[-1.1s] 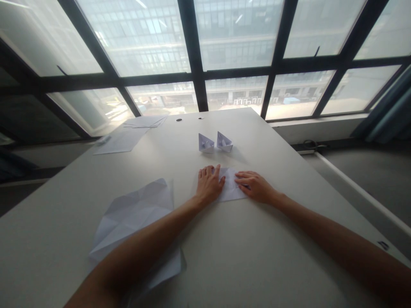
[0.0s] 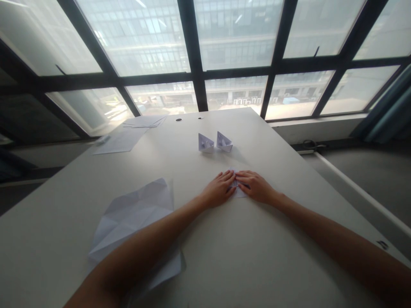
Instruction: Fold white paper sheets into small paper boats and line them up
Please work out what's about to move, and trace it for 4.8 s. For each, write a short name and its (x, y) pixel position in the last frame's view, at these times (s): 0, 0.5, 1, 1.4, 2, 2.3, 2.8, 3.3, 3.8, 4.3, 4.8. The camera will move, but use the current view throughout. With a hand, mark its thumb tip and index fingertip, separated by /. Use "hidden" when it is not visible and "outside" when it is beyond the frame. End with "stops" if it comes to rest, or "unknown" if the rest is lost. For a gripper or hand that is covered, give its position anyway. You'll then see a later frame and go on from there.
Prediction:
left hand: (236, 188)/(238, 174) (235, 187)/(238, 177) (233, 184)/(239, 176) (233, 184)/(240, 178) (233, 184)/(240, 178) (234, 185)/(240, 180) (234, 185)/(239, 180) (235, 185)/(237, 175) (240, 196)/(241, 176) stops
right hand: (239, 185)/(232, 180) (240, 183)/(234, 180) (241, 182)/(235, 181) (239, 183)/(235, 181) (240, 183)/(235, 182) (240, 185)/(236, 187) (240, 187)/(235, 189) (240, 187)/(234, 188) (241, 187)/(234, 187) (244, 181)/(238, 182) (242, 176)/(245, 185)

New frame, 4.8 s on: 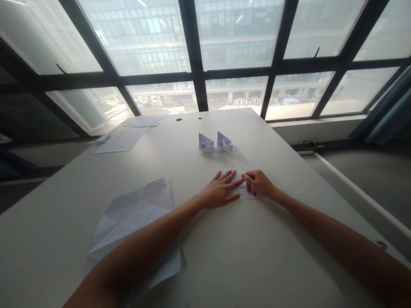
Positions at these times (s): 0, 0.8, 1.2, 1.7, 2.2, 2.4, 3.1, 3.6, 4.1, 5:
right hand: (242, 176)/(245, 185) (246, 178)/(237, 174) stops

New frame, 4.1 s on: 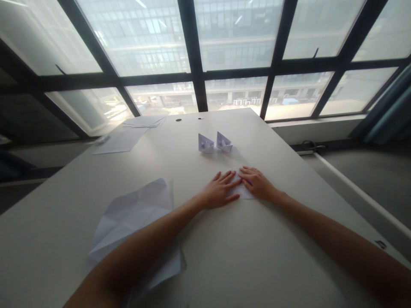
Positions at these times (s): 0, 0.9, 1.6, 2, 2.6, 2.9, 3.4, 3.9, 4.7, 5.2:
white paper folded into a triangle: (237, 187) (237, 187) (237, 186) (237, 186) (234, 183) (234, 180) (235, 176) stops
right hand: (244, 181)/(236, 174) (244, 180)/(237, 174) (244, 180)/(237, 174) (244, 180)/(237, 175) (239, 187)/(233, 179) (239, 192)/(233, 180) (243, 179)/(238, 180) (249, 173)/(246, 170) (242, 180)/(236, 176) (241, 183)/(235, 174)

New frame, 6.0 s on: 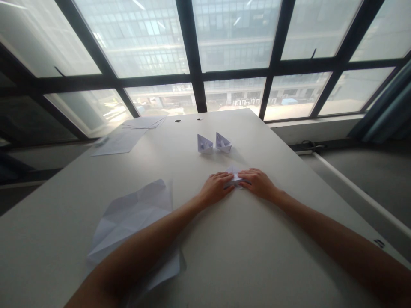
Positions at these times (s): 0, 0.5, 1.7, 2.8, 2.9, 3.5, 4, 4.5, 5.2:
left hand: (233, 187)/(236, 177) (216, 174)/(226, 169) (233, 186)/(231, 172) (224, 179)/(224, 165) (224, 179)/(225, 165) (221, 175)/(223, 168) (222, 175)/(223, 175) (223, 175)/(223, 175) (219, 173)/(222, 170)
right hand: (240, 183)/(236, 178) (249, 172)/(240, 169) (242, 177)/(242, 168) (245, 178)/(242, 164) (245, 178)/(242, 163) (247, 172)/(246, 169) stops

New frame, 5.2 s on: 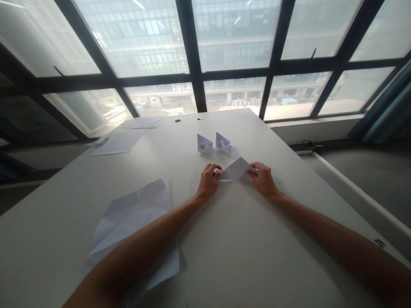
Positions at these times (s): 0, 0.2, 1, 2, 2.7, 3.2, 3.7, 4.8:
white paper folded into a triangle: (237, 169) (237, 170) (239, 169) (239, 169) (237, 169) (235, 164) stops
right hand: (249, 171)/(247, 169) (249, 171)/(247, 168) (247, 169)/(247, 169) (247, 171)/(246, 169) (255, 162)/(252, 162) (254, 167)/(254, 164) (253, 167)/(254, 165) (253, 164)/(253, 167)

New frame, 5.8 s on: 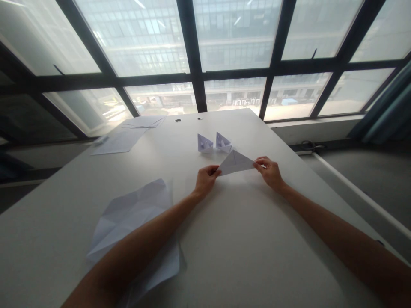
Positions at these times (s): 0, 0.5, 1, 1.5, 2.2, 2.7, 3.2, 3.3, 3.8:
white paper folded into a triangle: (235, 162) (240, 168) (240, 177) stops
left hand: (223, 170)/(223, 168) (227, 176)/(226, 165) (230, 186)/(236, 179) (235, 193)/(244, 186) (234, 190)/(241, 178) (233, 191)/(241, 178) (234, 191)/(241, 178) (234, 192)/(242, 178) (238, 196)/(245, 184)
right hand: (253, 164)/(254, 166) (259, 162)/(257, 161) (257, 168)/(255, 170) (252, 171)/(252, 174) (243, 179)/(243, 168) (254, 171)/(254, 160) (238, 183)/(240, 169) (241, 180)/(242, 167) (255, 171)/(255, 159)

